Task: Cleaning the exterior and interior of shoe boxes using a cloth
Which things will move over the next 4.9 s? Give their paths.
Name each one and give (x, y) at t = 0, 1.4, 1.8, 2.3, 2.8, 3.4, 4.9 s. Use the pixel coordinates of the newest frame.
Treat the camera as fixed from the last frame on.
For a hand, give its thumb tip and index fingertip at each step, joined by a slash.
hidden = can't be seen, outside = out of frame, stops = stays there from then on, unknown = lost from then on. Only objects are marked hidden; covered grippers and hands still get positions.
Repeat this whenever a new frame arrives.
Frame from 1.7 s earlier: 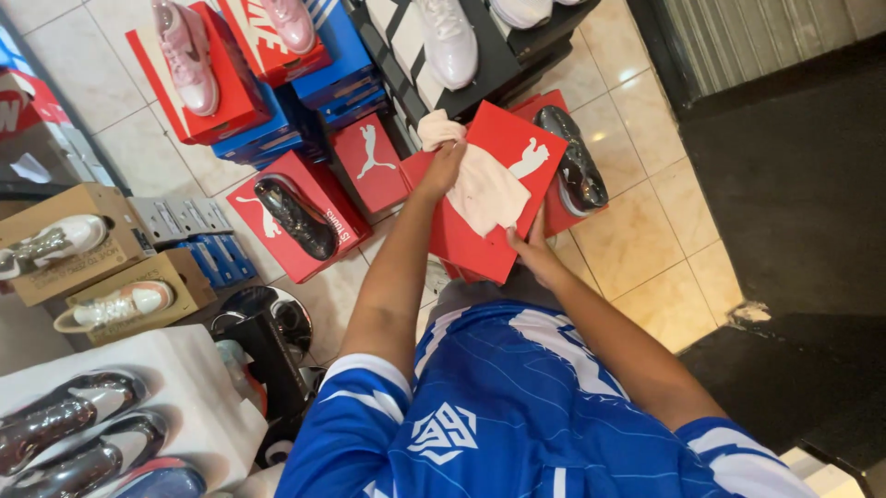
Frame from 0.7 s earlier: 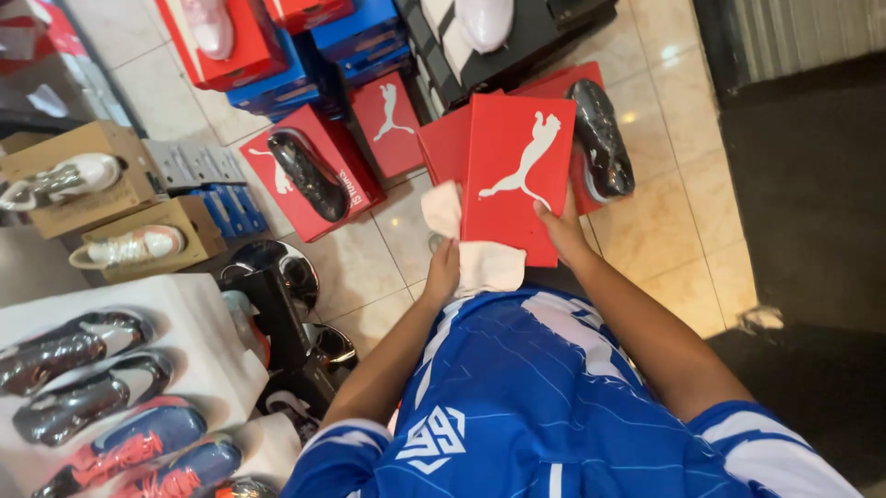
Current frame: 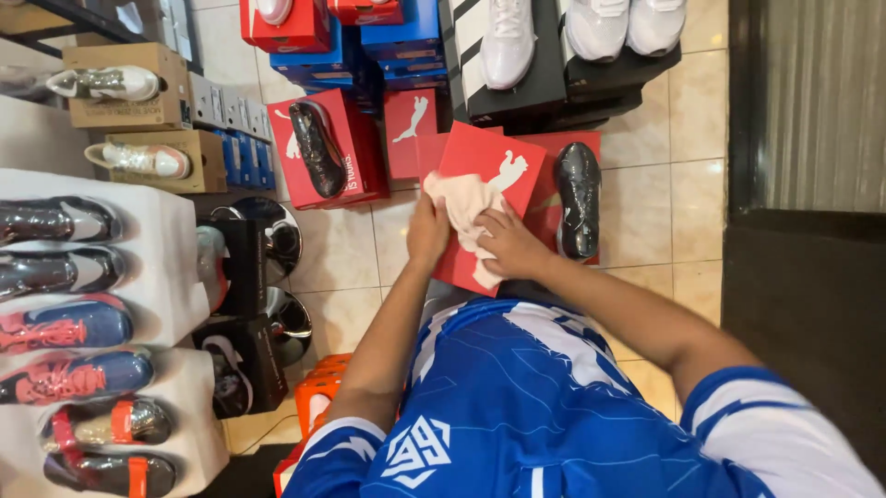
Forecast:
pale pink cloth: (468, 210) (507, 150) (530, 186) (500, 296) (426, 287) (463, 263) (574, 192)
red Puma shoe box: (482, 201) (482, 206) (479, 207) (487, 204) (482, 206) (484, 193) (519, 214)
left hand: (441, 200)/(435, 196) (444, 202)/(434, 180) (449, 205)/(435, 176) (457, 209)/(443, 180) (448, 211)/(434, 181) (462, 283)/(473, 243) (599, 203)/(609, 164)
right hand: (482, 261)/(480, 244) (487, 218)/(479, 185) (532, 173)/(551, 162) (534, 283)/(520, 280) (458, 268)/(446, 266) (487, 241)/(465, 234) (581, 306)/(599, 254)

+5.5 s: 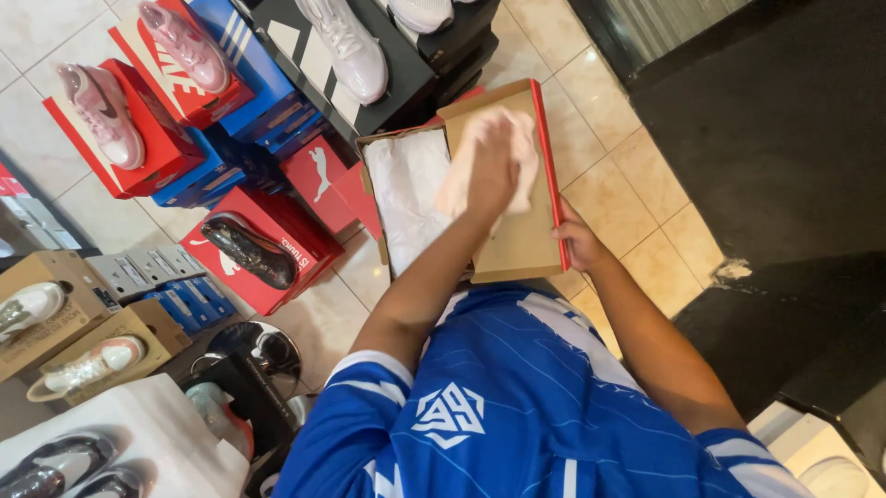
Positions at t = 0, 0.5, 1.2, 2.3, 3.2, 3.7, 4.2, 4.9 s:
pale pink cloth: (487, 159) (371, 251) (437, 302) (609, 378) (588, 399) (588, 398) (579, 360) (374, 208)
red Puma shoe box: (457, 191) (413, 210) (413, 207) (556, 351) (548, 362) (546, 362) (536, 378) hidden
left hand: (515, 158)/(510, 123) (344, 239)/(337, 214) (408, 270)/(396, 277) (579, 376)/(576, 376) (568, 396)/(578, 398) (564, 393)/(577, 397) (559, 377)/(562, 373) (384, 302)/(385, 297)
right hand: (559, 238)/(546, 188) (475, 237)/(478, 198) (430, 154)/(427, 130) (551, 322)/(521, 312) (549, 359)/(523, 343) (546, 357)/(522, 342) (558, 356)/(540, 352) (392, 221)/(370, 197)

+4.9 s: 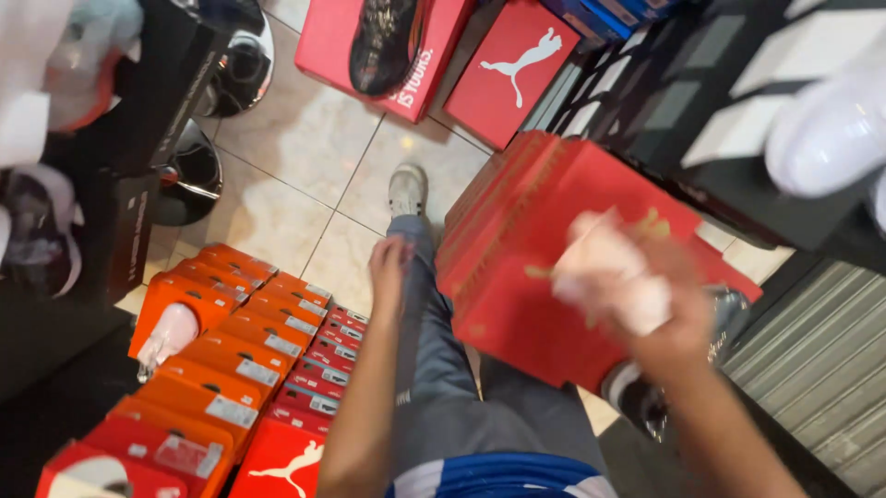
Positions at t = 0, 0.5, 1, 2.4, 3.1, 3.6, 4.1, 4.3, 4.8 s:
pale pink cloth: (609, 273) (555, 58) (553, 48) (591, 26) (665, 332) (585, 281) (547, 313) (663, 340) (561, 309)
red Puma shoe box: (515, 72) (516, 49) (498, 41) outside (693, 454) (640, 412) (627, 437) (636, 452) (739, 493)
left hand: (398, 245)/(403, 241) (475, 120)/(465, 133) (448, 136)/(442, 140) (459, 151)/(405, 113) (473, 325)/(436, 295) (485, 326)/(442, 294) (482, 351)/(487, 279) (495, 355)/(494, 280) (522, 427)/(571, 360)
right hand: (595, 309)/(635, 266) (575, 57)/(569, 40) (550, 33)/(548, 30) (612, 20)/outside (614, 339)/(710, 304) (540, 314)/(543, 269) (502, 324)/(532, 277) (611, 336)/(633, 292) (538, 330)/(565, 298)

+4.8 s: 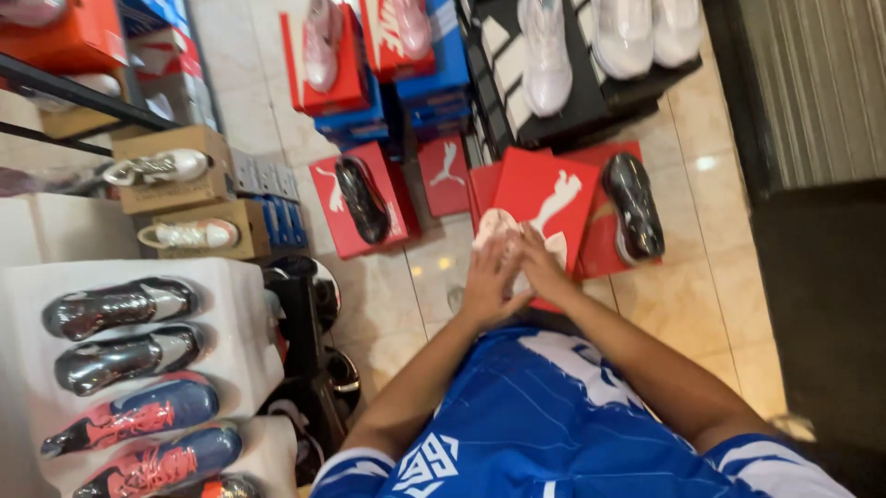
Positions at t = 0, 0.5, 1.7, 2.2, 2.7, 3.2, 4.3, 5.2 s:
pale pink cloth: (505, 235) (527, 150) (522, 135) (589, 198) (597, 231) (508, 322) (651, 266) (661, 231)
red Puma shoe box: (543, 221) (540, 231) (540, 224) (541, 218) (544, 214) (543, 220) (590, 224) (593, 220)
left hand: (528, 287)/(514, 245) (521, 159)/(503, 147) (522, 259)/(497, 235) (520, 255)/(495, 232) (532, 254)/(506, 221) (531, 265)/(506, 232) (662, 288)/(638, 259) (672, 258)/(677, 225)
right hand: (519, 255)/(514, 233) (554, 244)/(593, 210) (525, 157)/(523, 143) (585, 189)/(586, 188) (590, 247)/(598, 237) (521, 305)/(513, 297) (755, 249)/(697, 207) (697, 241)/(696, 195)

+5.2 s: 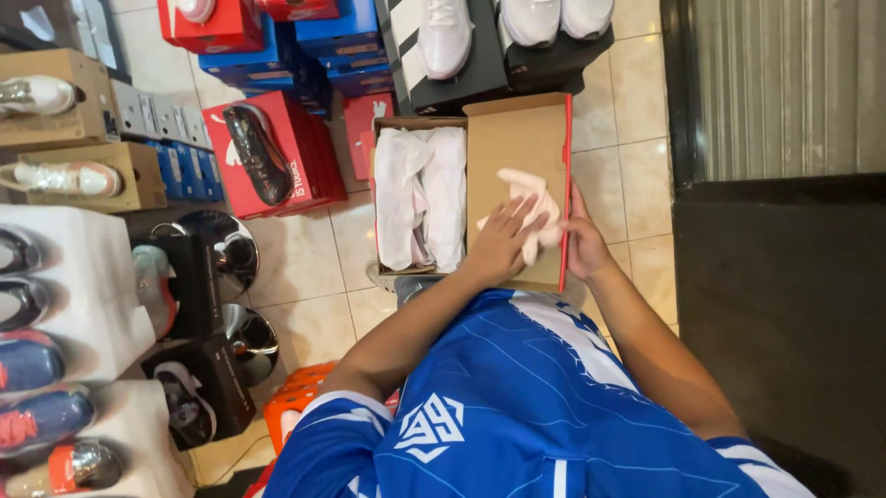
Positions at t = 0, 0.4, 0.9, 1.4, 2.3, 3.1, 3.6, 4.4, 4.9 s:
pale pink cloth: (529, 210) (520, 155) (522, 123) (365, 253) (428, 293) (515, 436) (489, 464) (482, 453) (496, 302)
red Puma shoe box: (471, 194) (468, 188) (467, 188) (411, 199) (417, 199) (495, 379) (472, 419) (457, 423) (457, 423)
left hand: (536, 239)/(545, 206) (529, 194)/(542, 154) (538, 158)/(540, 118) (352, 253)/(372, 236) (384, 273)/(390, 273) (484, 427)/(493, 420) (464, 458)/(470, 455) (466, 458)/(470, 458) (464, 319)/(478, 307)
right hand: (565, 223)/(573, 175) (560, 221)/(568, 172) (559, 217)/(568, 167) (470, 223)/(463, 179) (423, 151)/(436, 124) (501, 350)/(492, 328) (477, 392)/(465, 371) (480, 398)/(463, 384) (502, 311)/(489, 300)

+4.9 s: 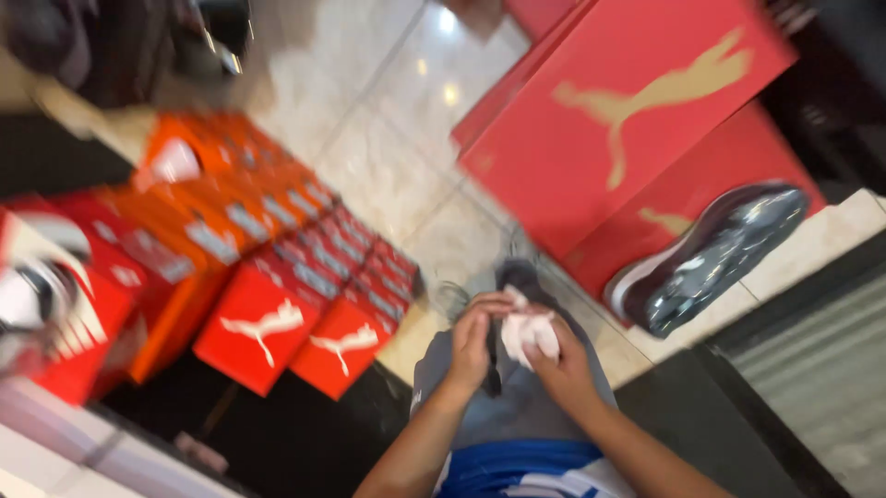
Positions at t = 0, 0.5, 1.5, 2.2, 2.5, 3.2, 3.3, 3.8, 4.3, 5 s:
pale pink cloth: (529, 332) (605, 181) (445, 82) (505, 57) (532, 46) outside outside outside outside outside
red Puma shoe box: outside outside outside outside outside (556, 24) (556, 16) (561, 1) outside outside
left hand: (476, 309)/(503, 312) (401, 128)/(406, 129) (386, 9)/(395, 15) outside/(464, 5) (466, 62)/(464, 47) (483, 55)/(480, 61) (480, 52)/(484, 55) (501, 29)/(498, 34) outside/(525, 1) outside
right hand: (525, 349)/(523, 318) (587, 212)/(615, 182) (450, 69)/(470, 56) (449, 21)/(466, 14) (530, 42)/(547, 44) outside/(590, 1) outside outside outside outside

